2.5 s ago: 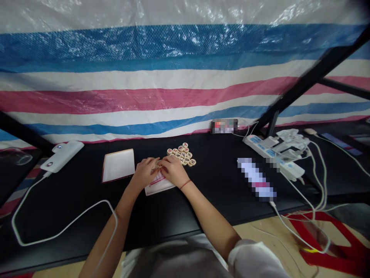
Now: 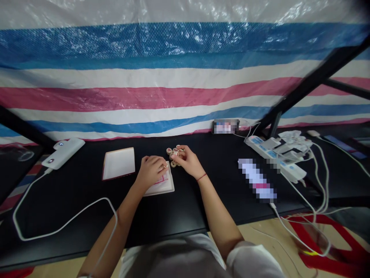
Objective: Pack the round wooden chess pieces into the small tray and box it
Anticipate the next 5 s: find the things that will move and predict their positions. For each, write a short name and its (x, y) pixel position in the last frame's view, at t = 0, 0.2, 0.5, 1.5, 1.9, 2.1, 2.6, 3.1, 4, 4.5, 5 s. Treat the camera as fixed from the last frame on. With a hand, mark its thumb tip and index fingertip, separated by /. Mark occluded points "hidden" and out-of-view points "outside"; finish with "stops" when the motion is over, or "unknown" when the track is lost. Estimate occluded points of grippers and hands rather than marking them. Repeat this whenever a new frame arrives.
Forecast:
round wooden chess piece: (175, 154) (175, 155) (167, 162) (164, 164) stops
round wooden chess piece: hidden hidden hidden hidden hidden hidden hidden (157, 158) (147, 175) stops
left hand: (166, 166)/(165, 168) (166, 168)/(165, 168) (165, 168)/(165, 166) (158, 169)/(160, 160) (150, 170)/(160, 162) (150, 170)/(160, 161) (151, 165)/(155, 151) (147, 168)/(147, 160) (140, 168)/(144, 165) stops
right hand: (172, 156)/(176, 151) (171, 157)/(173, 154) (166, 166)/(165, 160) (167, 167)/(164, 165) (165, 165)/(165, 163) (169, 150)/(169, 148) (165, 150)/(166, 148) (151, 163)/(153, 157) (146, 182)/(146, 175) stops

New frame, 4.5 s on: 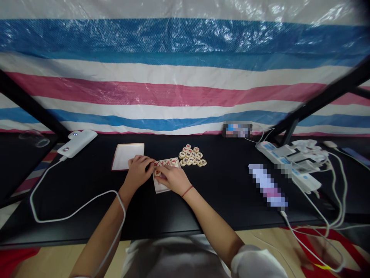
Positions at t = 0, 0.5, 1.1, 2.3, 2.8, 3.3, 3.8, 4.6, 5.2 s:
round wooden chess piece: hidden hidden hidden hidden hidden (171, 155) (164, 158) (156, 161) (164, 170)
left hand: (152, 164)/(155, 163) (152, 164)/(155, 163) (151, 155)/(155, 152) (150, 155)/(153, 151) (151, 156)/(154, 150) (163, 164)/(164, 152) (162, 163)/(165, 157) (159, 160)/(160, 155) (168, 175)/(165, 177)
right hand: (157, 178)/(155, 169) (156, 178)/(155, 170) (188, 145)/(185, 144) (180, 149)/(181, 148) (182, 152)/(180, 148) (169, 156)/(168, 148) (167, 160)/(166, 156) (182, 154)/(176, 149) (184, 154)/(180, 149)

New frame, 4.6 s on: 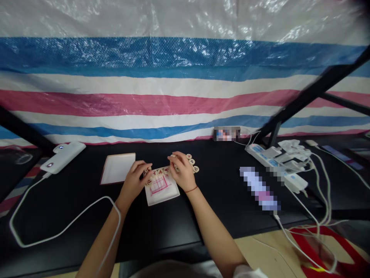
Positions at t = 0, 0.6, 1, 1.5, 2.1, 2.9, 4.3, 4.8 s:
round wooden chess piece: (148, 172) (157, 182) hidden hidden hidden hidden hidden hidden
round wooden chess piece: (172, 158) (175, 160) (160, 180) (158, 184) (156, 180) stops
left hand: (150, 172)/(152, 166) (161, 186)/(159, 188) (157, 188)/(156, 170) (153, 184)/(155, 173) (151, 186)/(154, 177) (157, 174)/(158, 167) (161, 179)/(160, 178) (164, 184)/(166, 184)
right hand: (174, 164)/(168, 159) (176, 163)/(171, 159) (160, 184)/(161, 181) (158, 189)/(157, 182) (157, 185)/(157, 181) (180, 158)/(181, 156) (172, 166)/(173, 162) (172, 169)/(171, 163)

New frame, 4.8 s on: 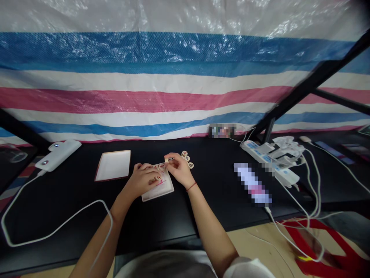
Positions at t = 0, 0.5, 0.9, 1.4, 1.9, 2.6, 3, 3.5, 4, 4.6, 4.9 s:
round wooden chess piece: (167, 161) (164, 169) (158, 173) stops
round wooden chess piece: hidden hidden hidden hidden hidden (156, 169) (163, 175) hidden hidden hidden hidden
round wooden chess piece: hidden hidden hidden hidden hidden (171, 161) (180, 158) (169, 165) (165, 171) (163, 175) (163, 174)
left hand: (158, 180)/(160, 180) (156, 179)/(157, 176) (155, 180)/(158, 167) (158, 180)/(160, 164) (158, 179)/(161, 167) (158, 170)/(160, 164) (165, 178)/(164, 179) (164, 177)/(163, 175) (165, 176)/(163, 174) (159, 180)/(158, 166) (158, 179)/(158, 166)
right hand: (166, 164)/(165, 159) (165, 172)/(164, 167) (159, 180)/(157, 178) (172, 161)/(170, 159) (182, 152)/(185, 152) (166, 163)/(170, 158) (175, 159)/(179, 155) (168, 169)/(167, 166) (167, 170)/(164, 168) (163, 180)/(162, 179) (163, 179)/(162, 177)

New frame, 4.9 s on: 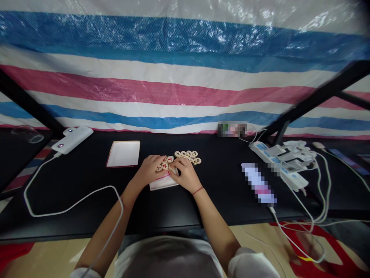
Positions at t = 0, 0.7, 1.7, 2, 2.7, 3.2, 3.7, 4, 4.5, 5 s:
round wooden chess piece: hidden hidden (155, 163) (153, 172) hidden hidden hidden hidden hidden hidden
round wooden chess piece: hidden hidden hidden (165, 160) (155, 175) (154, 177) (155, 178) (155, 178) (153, 176) (152, 175)
left hand: (166, 170)/(167, 158) (159, 170)/(160, 152) (156, 166)/(158, 159) (156, 174)/(156, 175) (150, 165)/(151, 164) stops
right hand: (171, 170)/(170, 169) (181, 154)/(178, 149) (156, 164)/(158, 160) (163, 161)/(164, 158) (156, 179)/(155, 175) (155, 181)/(153, 182) (154, 182)/(152, 180) (153, 182)/(153, 181) (157, 180)/(155, 179) (170, 160)/(169, 157)

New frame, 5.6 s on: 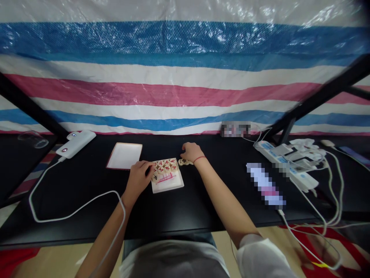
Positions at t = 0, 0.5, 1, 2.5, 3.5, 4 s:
round wooden chess piece: hidden (167, 159) (157, 163) (161, 177) hidden hidden
round wooden chess piece: hidden hidden hidden hidden (191, 150) (180, 154)
left hand: (152, 167)/(155, 167) (165, 165)/(164, 153) (160, 166)/(158, 158) (156, 169)/(161, 162) (161, 168)/(164, 163) (167, 166)/(168, 154)
right hand: (183, 155)/(182, 151) (165, 155)/(166, 148) (168, 157)/(169, 152) (165, 180)/(164, 181) (188, 153)/(189, 151) (178, 151)/(177, 147)

